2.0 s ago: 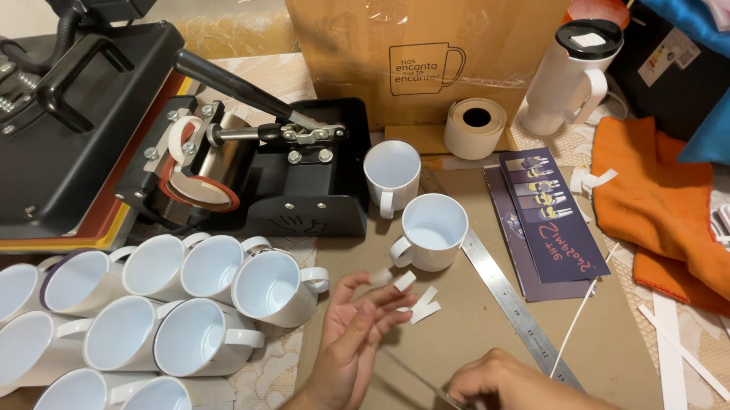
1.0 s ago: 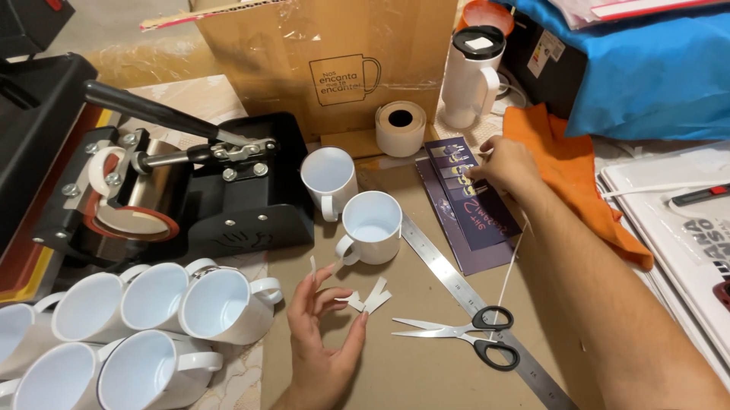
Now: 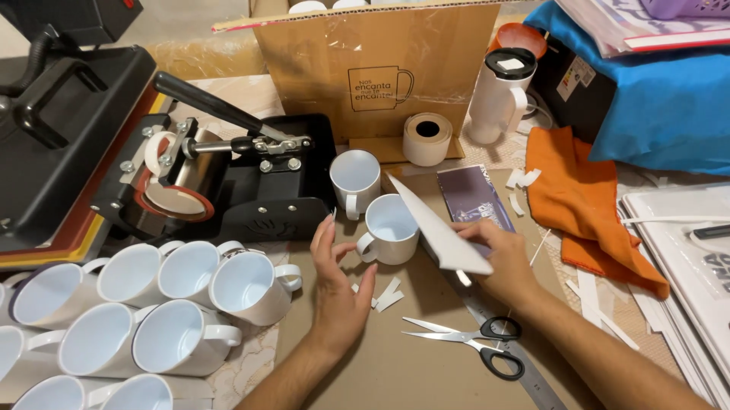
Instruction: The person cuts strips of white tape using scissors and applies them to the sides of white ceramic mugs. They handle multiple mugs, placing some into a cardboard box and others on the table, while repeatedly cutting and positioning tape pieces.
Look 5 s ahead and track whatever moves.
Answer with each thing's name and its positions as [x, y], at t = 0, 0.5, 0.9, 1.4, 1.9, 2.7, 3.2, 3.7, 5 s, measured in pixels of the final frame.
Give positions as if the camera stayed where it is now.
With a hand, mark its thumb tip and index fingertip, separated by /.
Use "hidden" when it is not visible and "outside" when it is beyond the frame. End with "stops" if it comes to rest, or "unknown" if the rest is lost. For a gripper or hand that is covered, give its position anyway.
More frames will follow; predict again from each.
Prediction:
purple transfer sheet with red lettering and white back: [439, 230] [422, 243] [420, 261] [453, 280] [462, 273] [478, 246] [455, 258] [409, 282] [404, 288]
white ceramic mug: [391, 229] [395, 231] [415, 232] [452, 248] [462, 240] [483, 231] [455, 259] [409, 288] [406, 294]
small white tape strip: [334, 213] [349, 204] [327, 202] [311, 183] [328, 172] [322, 205] [322, 245] [342, 339] [360, 297]
small white tape strip: [357, 243] [362, 228] [365, 215] [379, 208] [396, 201] [364, 180] [372, 201] hidden hidden
left hand: [371, 269]/[331, 228] [369, 257]/[340, 214] [382, 258]/[328, 208] [404, 261]/[316, 199] [420, 254]/[330, 185] [458, 300]/[323, 212] [460, 311]/[331, 255] [402, 334]/[372, 288] [400, 327]/[357, 301]
right hand: [453, 257]/[463, 242] [437, 262]/[428, 206] [435, 262]/[419, 204] [471, 282]/[441, 210] [480, 266]/[448, 207] [516, 245]/[459, 200] [496, 298]/[433, 219] [453, 333]/[439, 281] [427, 330]/[417, 321]

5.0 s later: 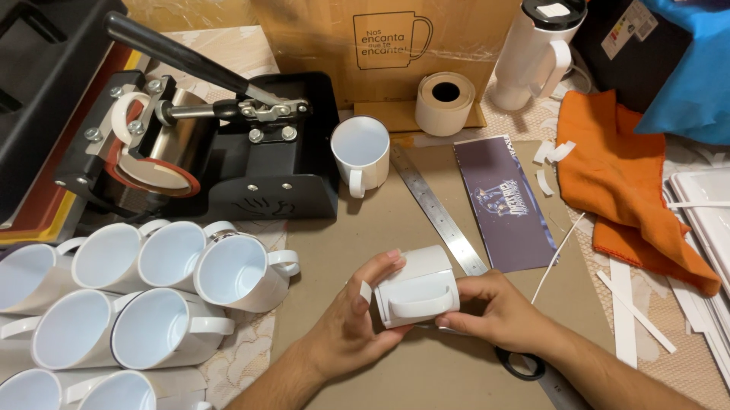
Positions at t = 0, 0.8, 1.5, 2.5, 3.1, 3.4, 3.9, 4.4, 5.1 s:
purple transfer sheet with red lettering and white back: [416, 281] [418, 283] [418, 285] [417, 279] [408, 271] stops
white ceramic mug: [417, 287] [419, 288] [419, 291] [418, 284] [408, 271] [405, 268] [404, 270] [402, 268] [409, 267]
small white tape strip: [365, 292] [360, 279] [380, 292] [347, 266] [334, 212] [329, 207] [330, 209] stops
small white tape strip: hidden [395, 250] [433, 262] [425, 244] [418, 287] [413, 281] [415, 285] [414, 281] hidden
left hand: [409, 320]/[362, 304] [418, 326]/[361, 279] [416, 324]/[373, 301] [415, 316]/[343, 276] [412, 303]/[336, 225] [410, 298]/[332, 221] [410, 302]/[332, 221] [408, 300]/[332, 222] [411, 303]/[338, 225]
right hand: [439, 323]/[428, 312] [439, 323]/[430, 303] [456, 272]/[453, 256] [434, 239]/[434, 241] [429, 289]/[438, 290] [426, 283]/[430, 275] [428, 288]/[431, 284] [426, 278]/[443, 273] [434, 279]/[435, 248]

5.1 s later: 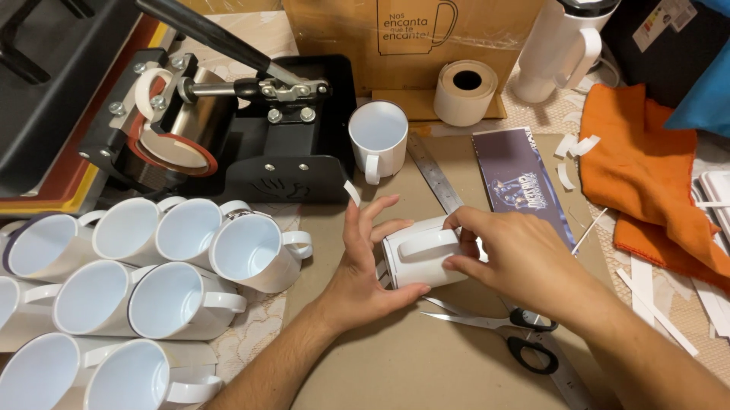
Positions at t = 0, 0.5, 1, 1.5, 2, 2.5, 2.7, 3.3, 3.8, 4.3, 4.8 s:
purple transfer sheet with red lettering and white back: [423, 256] [429, 278] [433, 266] [418, 241] [412, 299] [403, 283] [399, 282] [398, 279] [401, 287] [395, 283] [414, 304]
white ceramic mug: [425, 254] [432, 272] [434, 268] [419, 242] [421, 279] [388, 266] [382, 268] [379, 265] [383, 272] [380, 267] [389, 277]
small white tape strip: [352, 192] [412, 262] [435, 206] [454, 159] [401, 224] [449, 301] [429, 297] [419, 285] [421, 292] hidden hidden
left hand: [426, 290]/[358, 205] [433, 302]/[420, 273] [434, 305]/[388, 248] [441, 339]/[421, 302] [424, 316]/[415, 232] [400, 309]/[368, 221] [402, 315]/[361, 224] [407, 307]/[351, 224] [411, 318]/[356, 232] [406, 312]/[356, 224] [415, 324]/[370, 228]
right hand: [450, 268]/[453, 236] [455, 266]/[427, 254] [482, 214]/[486, 186] [448, 245]/[453, 170] [442, 303]/[411, 230] [458, 298]/[456, 306] [438, 301]/[442, 310] [433, 286]/[433, 283] [430, 290]/[471, 256] [412, 297]/[452, 280] [436, 323]/[476, 298]

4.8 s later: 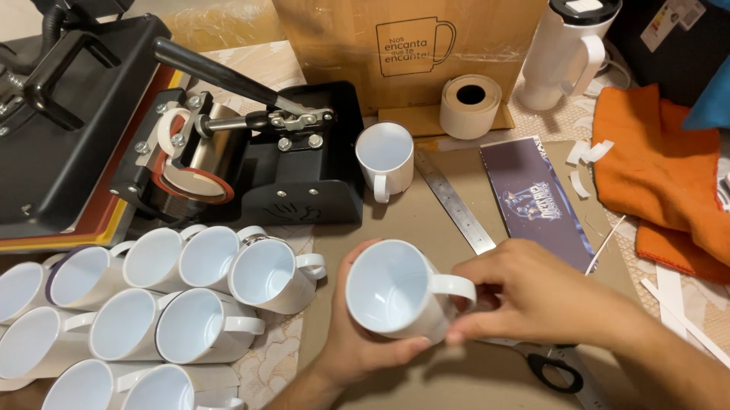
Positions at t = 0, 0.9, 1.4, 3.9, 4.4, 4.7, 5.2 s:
purple transfer sheet with red lettering and white back: [424, 319] [454, 182] [431, 170] stops
white ceramic mug: [398, 293] [462, 160] [444, 153] stops
white ceramic mug: hidden hidden hidden outside outside outside [583, 225]
white ceramic mug: hidden hidden hidden outside outside outside [693, 194]
left hand: [422, 341]/[375, 246] [400, 285]/[374, 239] [399, 283]/[384, 246] unknown
right hand: [444, 340]/[484, 313] [488, 181]/[480, 197] [593, 123]/[590, 117] outside outside outside [658, 302]/[638, 277]

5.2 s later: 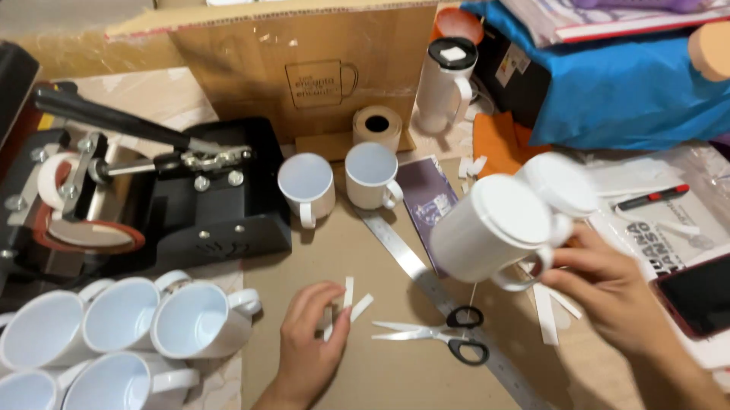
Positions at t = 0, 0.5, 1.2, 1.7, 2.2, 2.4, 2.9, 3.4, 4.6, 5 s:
white ceramic mug: [490, 229] [386, 230] [407, 228] [382, 229] stops
white ceramic mug: [552, 196] [357, 285] [354, 266] [329, 258] [323, 256] stops
purple transfer sheet with white logo: [433, 208] [433, 208] [433, 208] [433, 208] [442, 218] [442, 214] [457, 208] [453, 223] stops
white tape strip: [360, 307] [360, 307] [360, 307] [360, 307] [360, 307] [360, 307] [360, 307] [366, 314] [382, 309] [378, 316]
left hand: [346, 311]/[341, 292] [378, 328]/[314, 258] [378, 300]/[332, 218] [350, 282]/[309, 216] [344, 281]/[300, 218] [346, 282]/[302, 222] [336, 318]/[324, 308] [368, 325]/[359, 318] [350, 316]/[355, 311] [361, 326]/[362, 327]
right hand: [543, 275]/[528, 259] [433, 266]/[417, 260] [424, 272]/[401, 267] [417, 262]/[399, 280] [438, 242]/[460, 199] [439, 235]/[460, 192] [469, 208]/[476, 207] [371, 313]/[362, 300] [380, 313]/[381, 320] [378, 318]/[378, 326]

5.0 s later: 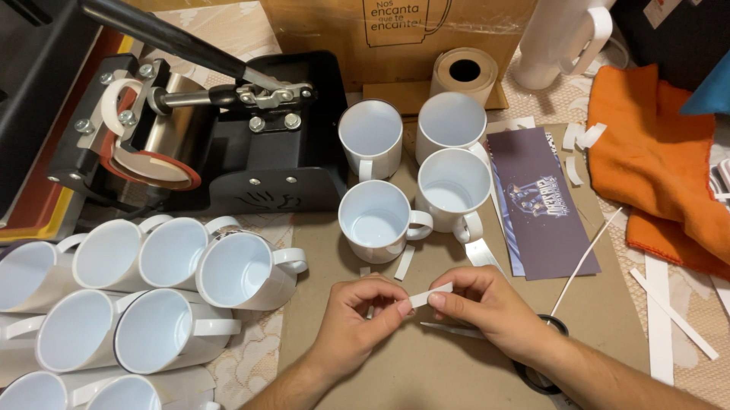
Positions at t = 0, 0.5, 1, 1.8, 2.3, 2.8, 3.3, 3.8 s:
white tape strip: [430, 296] [414, 319] [412, 312] [424, 325] [439, 326] [434, 317] [420, 295] [405, 298]
left hand: [410, 305]/[411, 306] [414, 318]/[414, 321] [398, 315]/[399, 318] [404, 320]/[408, 322] [416, 320]/[420, 318] [406, 301]/[411, 295] [394, 293]/[400, 290] [386, 309]/[383, 303]
right hand: [430, 299]/[429, 307] [438, 321]/[419, 308] [504, 284]/[502, 280] [466, 329]/[459, 320] [615, 145]/[659, 117] [513, 315]/[463, 307] [485, 290]/[441, 288] [460, 306]/[426, 268]

